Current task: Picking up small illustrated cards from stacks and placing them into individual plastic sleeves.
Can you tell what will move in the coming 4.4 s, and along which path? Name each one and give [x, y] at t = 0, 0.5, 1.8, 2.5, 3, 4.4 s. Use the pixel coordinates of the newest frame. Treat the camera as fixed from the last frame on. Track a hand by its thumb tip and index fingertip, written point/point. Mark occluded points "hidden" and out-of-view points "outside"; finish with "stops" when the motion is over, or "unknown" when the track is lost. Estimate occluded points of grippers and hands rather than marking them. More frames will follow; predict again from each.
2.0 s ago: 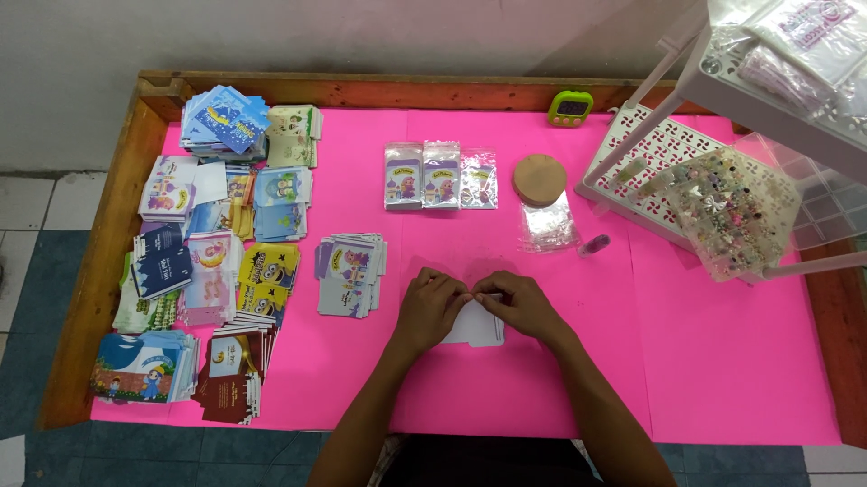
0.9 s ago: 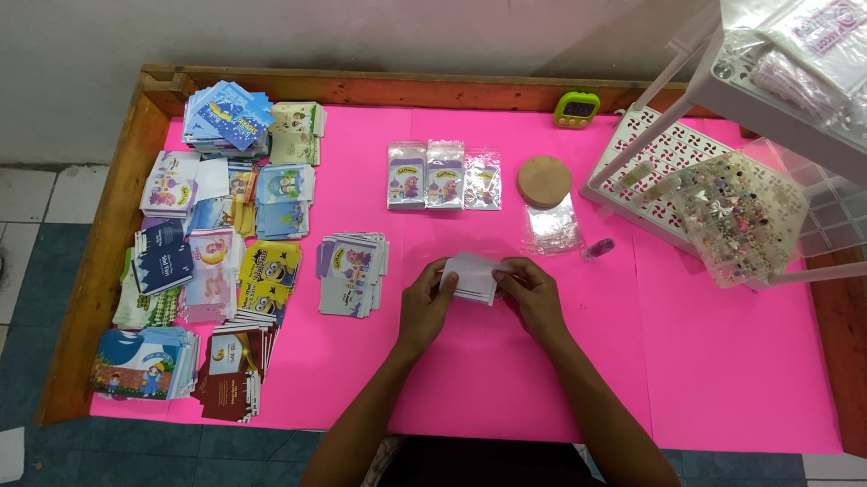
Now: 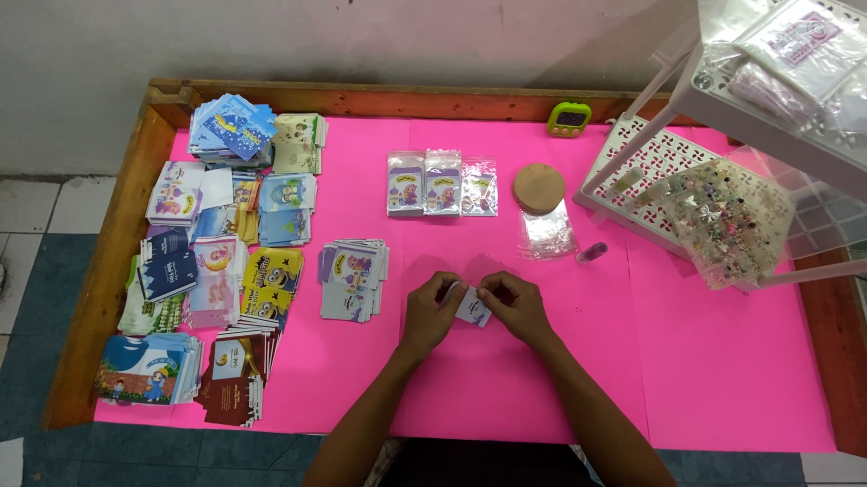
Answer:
purple illustrated card: [471, 306] [476, 316] [475, 320] [455, 303] [445, 289] [476, 313]
left hand: [464, 283]/[464, 285] [470, 287]/[469, 289] [467, 288]/[468, 289] [439, 271]/[444, 280] [425, 264]/[432, 268] [474, 279]/[473, 284]
right hand: [479, 292]/[479, 288] [478, 294]/[475, 293] [479, 293]/[476, 298] [476, 299]/[478, 309] [479, 298]/[479, 306] [483, 289]/[479, 296]

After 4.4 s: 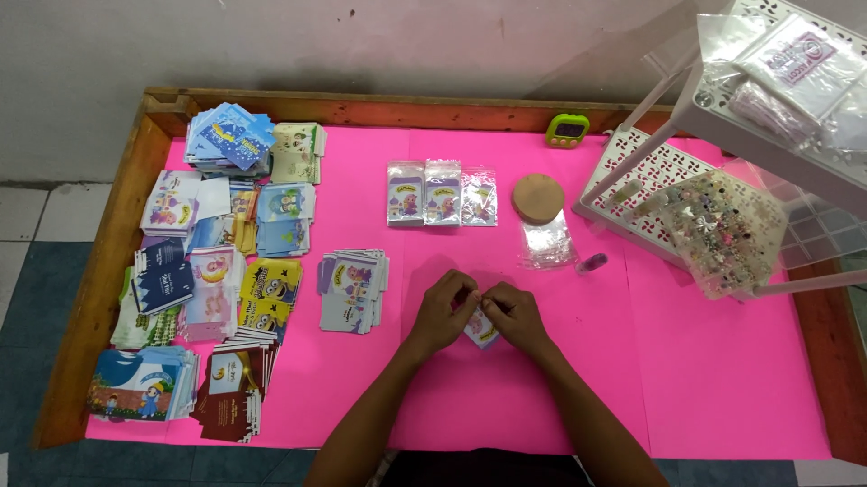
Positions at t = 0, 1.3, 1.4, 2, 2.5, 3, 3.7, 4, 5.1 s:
purple illustrated card: [480, 325] [486, 276] [489, 275] [479, 267] [480, 303] [479, 319] [457, 298] [470, 298] [486, 303]
left hand: [477, 290]/[476, 295] [466, 277]/[466, 280] [472, 279]/[469, 281] [464, 279]/[457, 267] [473, 288]/[468, 293] [479, 292]/[475, 295] [448, 272]/[448, 274] [479, 291]/[469, 274] [471, 291]/[471, 297]
right hand: [486, 300]/[482, 307] [477, 294]/[489, 284] [480, 293]/[492, 281] [499, 284]/[511, 267] [485, 294]/[484, 284] [484, 298]/[481, 302] [497, 294]/[492, 298] [479, 300]/[481, 288] [503, 277]/[495, 286]

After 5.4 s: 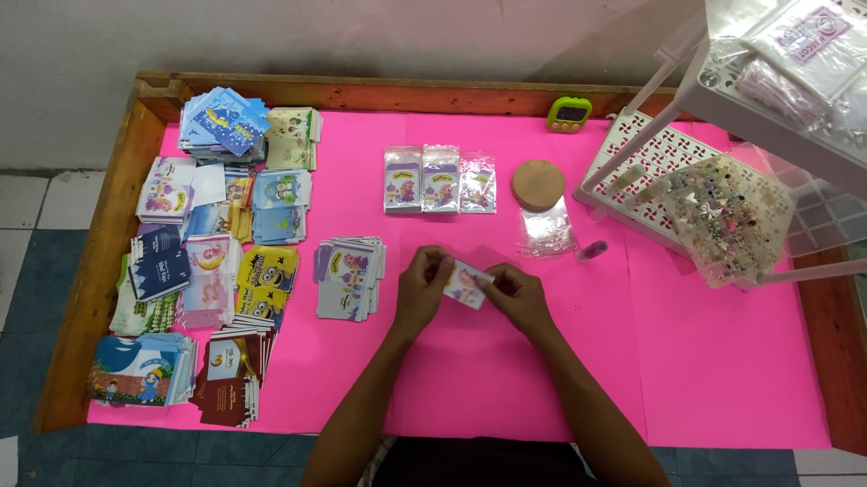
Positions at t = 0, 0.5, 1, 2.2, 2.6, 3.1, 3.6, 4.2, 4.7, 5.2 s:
purple illustrated card: [466, 284] [478, 292] [474, 300] [472, 307] [475, 313] [442, 278] [478, 270] [476, 268] [470, 292] [473, 331]
left hand: [452, 259]/[449, 257] [471, 287]/[463, 257] [474, 284]/[474, 282] [469, 279]/[470, 278] [471, 282]/[472, 281] [422, 255]/[425, 257] [471, 282]/[460, 267] [465, 277]/[458, 262] [460, 282]/[461, 271] [465, 285]/[463, 277]
right hand: [474, 283]/[478, 282] [482, 276]/[485, 262] [481, 280]/[481, 278] [477, 288]/[475, 284] [481, 290]/[480, 297] [491, 288]/[487, 293] [478, 286]/[490, 258] [481, 287]/[496, 253] [521, 259]/[530, 237] [525, 225]/[531, 212]

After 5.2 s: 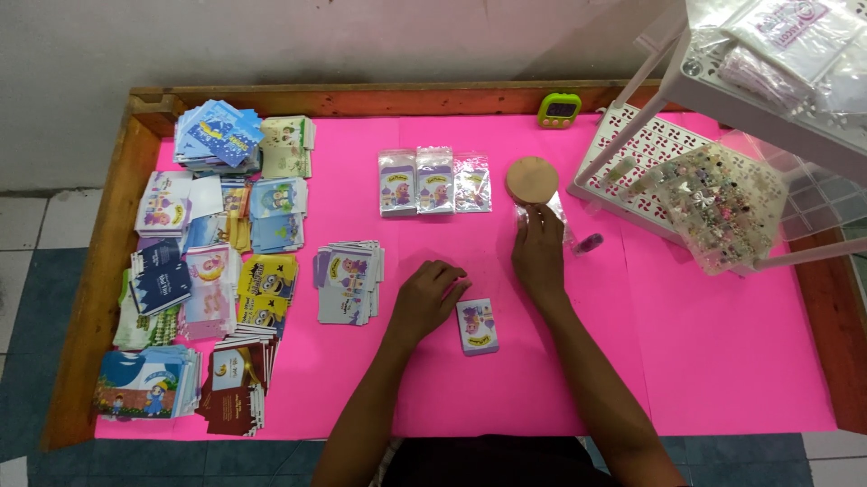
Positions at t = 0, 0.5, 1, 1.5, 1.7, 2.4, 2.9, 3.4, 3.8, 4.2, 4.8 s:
left hand: [467, 282]/[464, 275] [465, 283]/[464, 279] [462, 283]/[462, 280] [462, 284]/[462, 281] [462, 284]/[462, 282] [461, 285]/[462, 282] [461, 285]/[463, 282] [463, 286]/[463, 283] [511, 262]/[515, 241] [516, 250]/[521, 236] [520, 250]/[520, 237]
right hand: [524, 221]/[529, 208] [525, 224]/[528, 195] [522, 218]/[527, 218] [529, 217]/[530, 214] [535, 213]/[534, 211] [527, 218]/[531, 221] [529, 217]/[531, 214] [541, 210]/[541, 204] [530, 212]/[531, 211] [551, 201]/[552, 196] [562, 190]/[561, 188]

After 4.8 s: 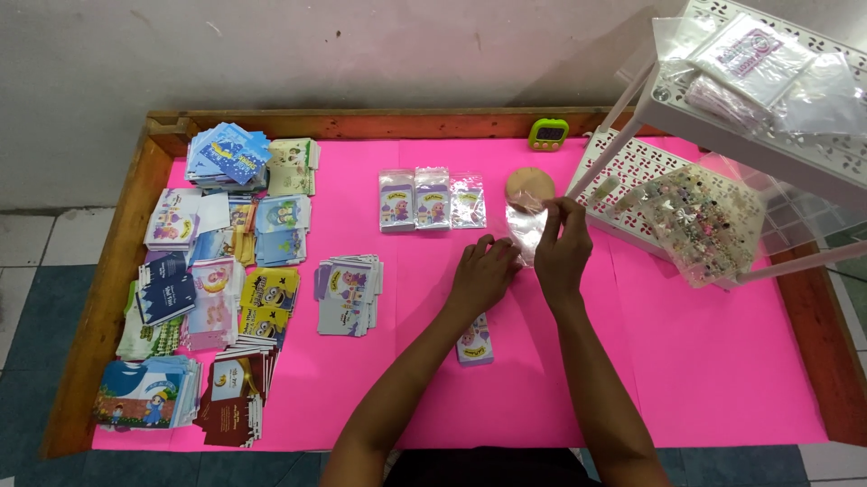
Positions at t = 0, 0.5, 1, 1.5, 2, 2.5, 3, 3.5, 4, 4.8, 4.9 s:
clear plastic sleeve: [528, 214] [538, 227] [533, 234] [520, 245] [476, 248] [468, 259] [465, 262] [459, 259] [450, 257] [448, 265] [437, 257]
left hand: [517, 265]/[516, 252] [533, 249]/[528, 232] [535, 247]/[530, 229] [507, 250]/[513, 237] [463, 243]/[457, 231] [435, 240]/[438, 236] [444, 242]/[435, 242] [429, 244]/[456, 266] [424, 241]/[424, 244] [416, 244]/[422, 243] [434, 247]/[418, 240]
right hand: [554, 206]/[553, 204] [571, 226]/[570, 223] [559, 233]/[557, 229] [545, 237]/[543, 235] [490, 255]/[496, 235] [495, 258]/[494, 249] [492, 258]/[497, 251] [491, 260]/[488, 259] [523, 256]/[510, 247] [474, 336]/[465, 310] [474, 327]/[463, 297]

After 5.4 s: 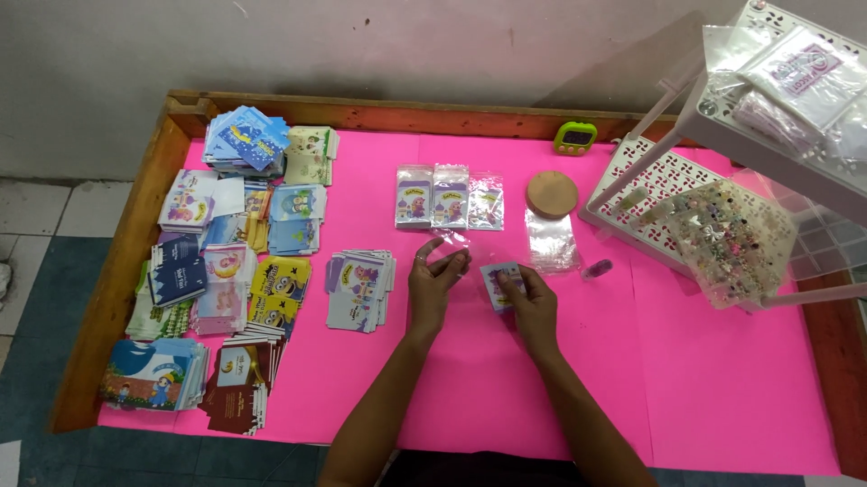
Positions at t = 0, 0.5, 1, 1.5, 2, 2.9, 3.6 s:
purple illustrated card: [504, 285] [500, 281] [494, 282] [488, 281] [480, 269] stops
clear plastic sleeve: [450, 245] [457, 245] [462, 255] [476, 271] stops
left hand: [461, 257]/[441, 240] [462, 254]/[443, 242] [470, 258]/[451, 243] [477, 265]/[457, 245] [486, 270]/[469, 253] [467, 266]/[466, 270] [453, 263]/[453, 253]
right hand: [496, 279]/[498, 269] [501, 279]/[513, 266] [497, 280]/[506, 266] [484, 282]/[502, 259] [493, 280]/[511, 260] [494, 280]/[523, 261] [496, 280]/[520, 259]

